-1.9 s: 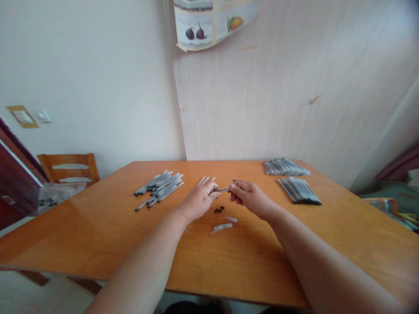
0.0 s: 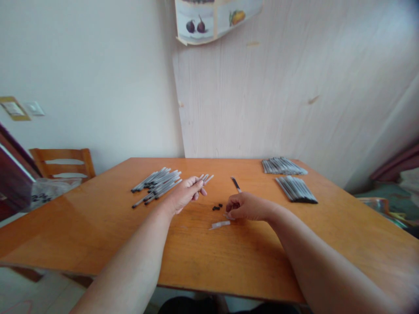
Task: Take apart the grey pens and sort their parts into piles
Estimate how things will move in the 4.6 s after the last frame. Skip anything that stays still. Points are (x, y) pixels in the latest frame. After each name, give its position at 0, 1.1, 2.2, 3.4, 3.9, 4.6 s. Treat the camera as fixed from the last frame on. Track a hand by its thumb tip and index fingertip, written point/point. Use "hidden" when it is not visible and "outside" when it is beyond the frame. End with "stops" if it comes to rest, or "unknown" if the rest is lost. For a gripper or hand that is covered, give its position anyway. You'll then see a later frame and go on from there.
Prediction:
grey pen barrel: (200, 182) (210, 173) (209, 176) stops
left hand: (204, 183)/(205, 187) (212, 171)/(211, 168) (216, 177)/(214, 180) stops
right hand: (232, 217)/(229, 215) (219, 191)/(217, 200) (222, 190)/(224, 195) stops

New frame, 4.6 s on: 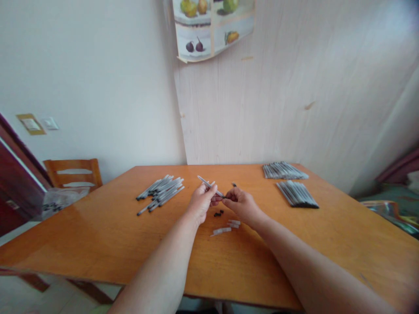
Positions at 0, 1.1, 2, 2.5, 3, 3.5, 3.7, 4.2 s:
grey pen barrel: (209, 186) (199, 186) (203, 186) (207, 186) (184, 184) (188, 186) (187, 183) (192, 180)
black pen tip: (223, 198) (222, 212) stops
black ink refill: hidden hidden hidden (223, 197) (222, 187) (244, 189) (242, 190) (240, 191)
left hand: (218, 186)/(216, 187) (207, 183)/(208, 186) (211, 184)/(212, 187) (215, 185)/(214, 187) (189, 179)/(189, 183) (194, 183)/(193, 186) (197, 185)/(195, 185) (201, 189)/(196, 187)
right hand: (223, 200)/(227, 201) (225, 214)/(226, 214) (228, 199)/(228, 203) (227, 199)/(229, 203) (238, 195)/(239, 199) (253, 197)/(254, 199) (252, 198)/(252, 200) (249, 199)/(248, 202)

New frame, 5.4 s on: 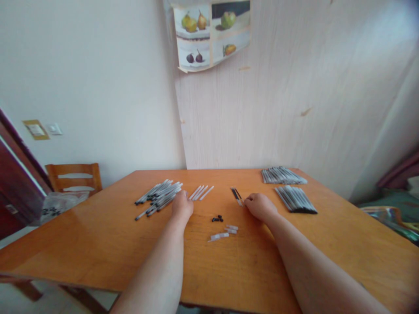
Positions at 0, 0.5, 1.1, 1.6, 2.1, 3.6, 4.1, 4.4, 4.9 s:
grey pen barrel: hidden hidden hidden (176, 197) (181, 198) (221, 195) (207, 193) (206, 190) (205, 189)
clear pen cap: hidden hidden hidden hidden hidden (234, 192) (242, 185) (233, 214) (234, 223)
left hand: (187, 200)/(190, 197) (187, 198)/(188, 192) (181, 196)/(181, 192) (177, 204)/(176, 199) (177, 203)/(177, 200) (223, 199)/(225, 197) (210, 195)/(210, 203) (208, 192)/(210, 196) (208, 192)/(209, 194)
right hand: (248, 202)/(248, 207) (249, 202)/(249, 206) (248, 202)/(249, 207) (248, 202)/(248, 207) (247, 202)/(248, 207) (233, 189)/(234, 197) (243, 184)/(245, 190) (236, 214)/(236, 212) (236, 222)/(237, 224)

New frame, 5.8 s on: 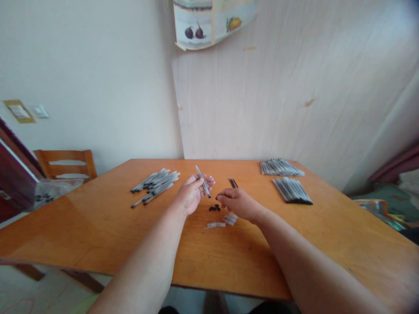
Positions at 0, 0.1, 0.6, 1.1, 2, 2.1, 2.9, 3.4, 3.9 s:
black pen tip: (209, 196) (212, 196) (219, 192) stops
left hand: (205, 180)/(204, 177) (206, 180)/(205, 177) (209, 180)/(209, 179) (211, 181)/(210, 178) (212, 182)/(212, 181) (212, 183)/(211, 179) (213, 182)/(211, 184) (213, 184)/(211, 184) (208, 181)/(208, 181)
right hand: (219, 198)/(220, 205) (216, 199)/(218, 208) (219, 193)/(219, 199) stops

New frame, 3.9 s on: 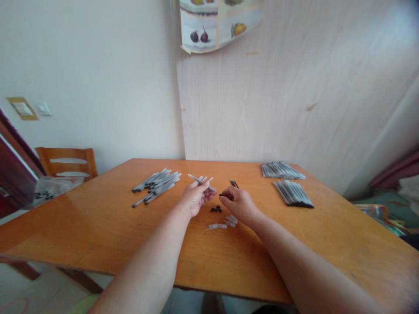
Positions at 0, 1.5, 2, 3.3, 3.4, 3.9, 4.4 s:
grey pen barrel: (201, 182) (197, 182) (205, 183) (182, 177) (182, 177) (185, 174) (192, 176)
black pen tip: (221, 194) (223, 208) stops
black ink refill: hidden hidden (219, 195) (240, 187) stops
left hand: (210, 182)/(209, 182) (206, 181)/(206, 183) (215, 185)/(213, 186) (196, 181)/(191, 181) (196, 181)/(191, 181) (195, 183)/(189, 181) (190, 187)/(190, 185)
right hand: (222, 198)/(223, 200) (229, 206)/(222, 206) (221, 197)/(222, 199) (247, 192)/(248, 196) stops

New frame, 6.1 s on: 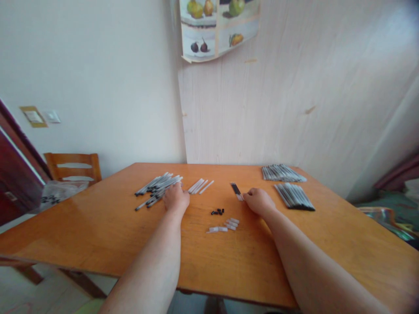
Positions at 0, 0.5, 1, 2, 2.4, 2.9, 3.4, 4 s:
grey pen barrel: hidden (163, 201) (167, 205) (214, 191) (221, 194) (219, 194) (206, 188) (205, 188)
clear pen cap: hidden hidden hidden (220, 188) (230, 191) (230, 193) (235, 197) (233, 215)
left hand: (183, 192)/(182, 187) (180, 194)/(177, 189) (178, 196)/(177, 194) (217, 193)/(218, 192) (225, 195)/(225, 198) (225, 196)/(225, 201) (212, 186)/(214, 189) (212, 187)/(212, 189)
right hand: (245, 195)/(247, 200) (245, 195)/(247, 200) (245, 195)/(247, 200) (228, 190)/(228, 193) (229, 188)/(230, 196) (231, 188)/(232, 196) (236, 198)/(236, 198) (236, 215)/(236, 218)

